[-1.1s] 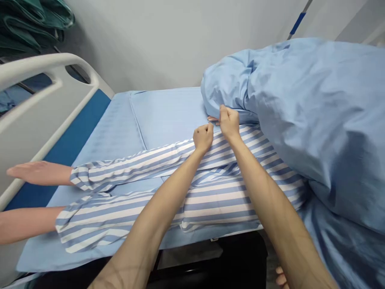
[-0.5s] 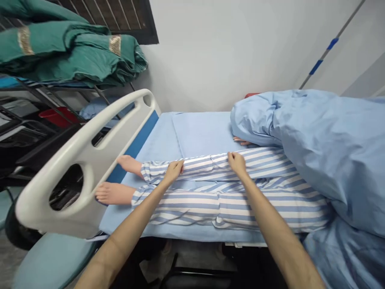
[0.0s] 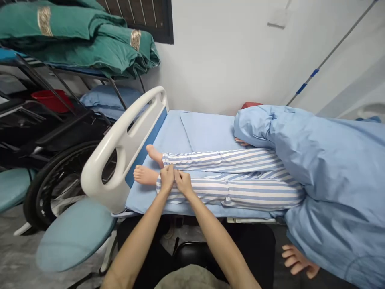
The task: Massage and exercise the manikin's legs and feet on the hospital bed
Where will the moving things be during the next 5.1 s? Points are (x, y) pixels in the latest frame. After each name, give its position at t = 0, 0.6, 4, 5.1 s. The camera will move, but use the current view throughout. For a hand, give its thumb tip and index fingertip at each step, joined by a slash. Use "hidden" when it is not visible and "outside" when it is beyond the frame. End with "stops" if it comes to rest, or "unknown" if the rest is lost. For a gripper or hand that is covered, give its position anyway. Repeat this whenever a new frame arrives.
left hand: (172, 165)/(173, 172) (200, 172)/(199, 179) (183, 163)/(188, 172) (242, 177)/(239, 184)
right hand: (175, 168)/(177, 178) (209, 169)/(209, 179) (202, 168)/(202, 178) (256, 174)/(254, 184)

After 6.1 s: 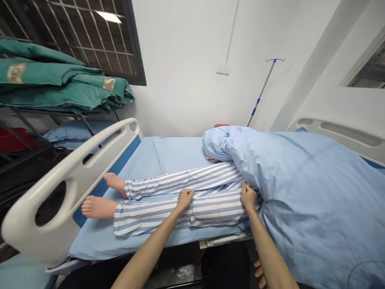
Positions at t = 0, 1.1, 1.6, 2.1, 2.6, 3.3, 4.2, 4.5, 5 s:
left hand: (193, 191)/(189, 197) (143, 196)/(146, 201) (138, 195)/(140, 203) (144, 184)/(140, 193) (147, 195)/(150, 199) (146, 192)/(149, 201) (155, 191)/(159, 198) stops
right hand: (244, 184)/(241, 191) (200, 178)/(202, 187) (144, 197)/(143, 204) (149, 190)/(145, 200) (147, 189)/(145, 199) (153, 194)/(151, 203) (157, 187)/(156, 198) (160, 174)/(160, 186) (169, 189)/(166, 198)

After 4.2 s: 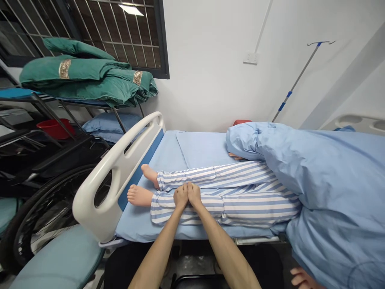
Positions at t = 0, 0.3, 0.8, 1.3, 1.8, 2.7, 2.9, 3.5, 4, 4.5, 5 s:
left hand: (186, 184)/(189, 191) (185, 183)/(189, 191) (187, 184)/(189, 192) (197, 175)/(198, 184) (199, 181)/(201, 190) (208, 171)/(207, 181) (212, 170)/(212, 180) (213, 182)/(214, 191) (213, 181)/(214, 191) (220, 177)/(218, 187) (218, 183)/(219, 194)
right hand: (189, 180)/(188, 191) (194, 168)/(195, 179) (199, 183)/(196, 191) (204, 181)/(200, 189) (205, 173)/(205, 183) (215, 182)/(213, 190) (217, 180)/(214, 190) (217, 175)/(216, 185) (215, 183)/(211, 189) (222, 180)/(218, 189) (221, 179)/(218, 188)

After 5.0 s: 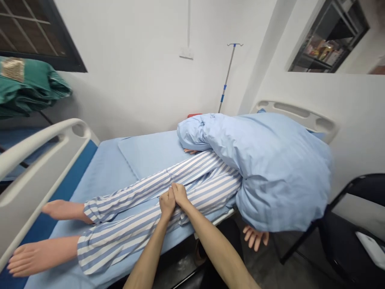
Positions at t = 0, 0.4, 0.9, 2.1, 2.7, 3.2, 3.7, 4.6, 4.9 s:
left hand: (171, 188)/(173, 199) (172, 188)/(172, 199) (175, 182)/(175, 194) (177, 184)/(179, 196) (178, 178)/(181, 189) (184, 182)/(188, 192) (183, 183)/(189, 192) (193, 183)/(196, 187) (192, 183)/(195, 187)
right hand: (173, 183)/(171, 193) (175, 185)/(172, 193) (179, 186)/(175, 194) (184, 179)/(182, 188) (187, 179)/(184, 188) (188, 179)/(186, 188) (190, 178)/(191, 188) (195, 180)/(197, 190) (192, 178)/(196, 188)

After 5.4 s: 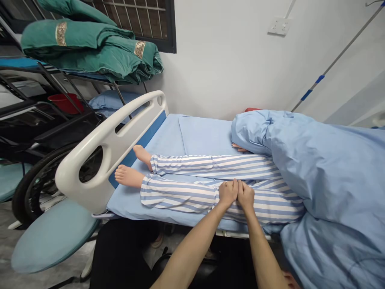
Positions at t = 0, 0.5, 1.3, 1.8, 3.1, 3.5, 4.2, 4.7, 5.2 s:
left hand: (235, 180)/(237, 187) (244, 173)/(246, 184) (241, 181)/(242, 187) (243, 183)/(243, 187) (249, 182)/(250, 190) (250, 183)/(251, 192) unknown
right hand: (240, 178)/(239, 189) (246, 179)/(242, 188) (251, 172)/(251, 184) (250, 181)/(245, 189) (256, 177)/(253, 186) (254, 183)/(249, 190) (268, 183)/(263, 193) (272, 173)/(271, 186) (268, 181)/(262, 190)

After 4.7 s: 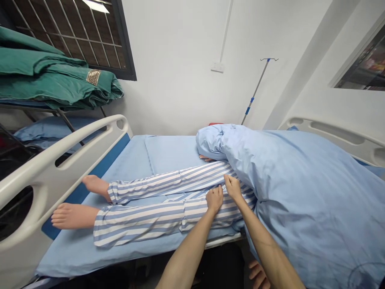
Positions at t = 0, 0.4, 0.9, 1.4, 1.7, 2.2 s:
left hand: (219, 187)/(220, 193) (220, 188)/(222, 193) (224, 177)/(229, 188) unknown
right hand: (225, 175)/(227, 186) (225, 183)/(224, 192) (231, 181)/(229, 191) (231, 177)/(232, 187) (238, 174)/(238, 183) (240, 181)/(236, 187)

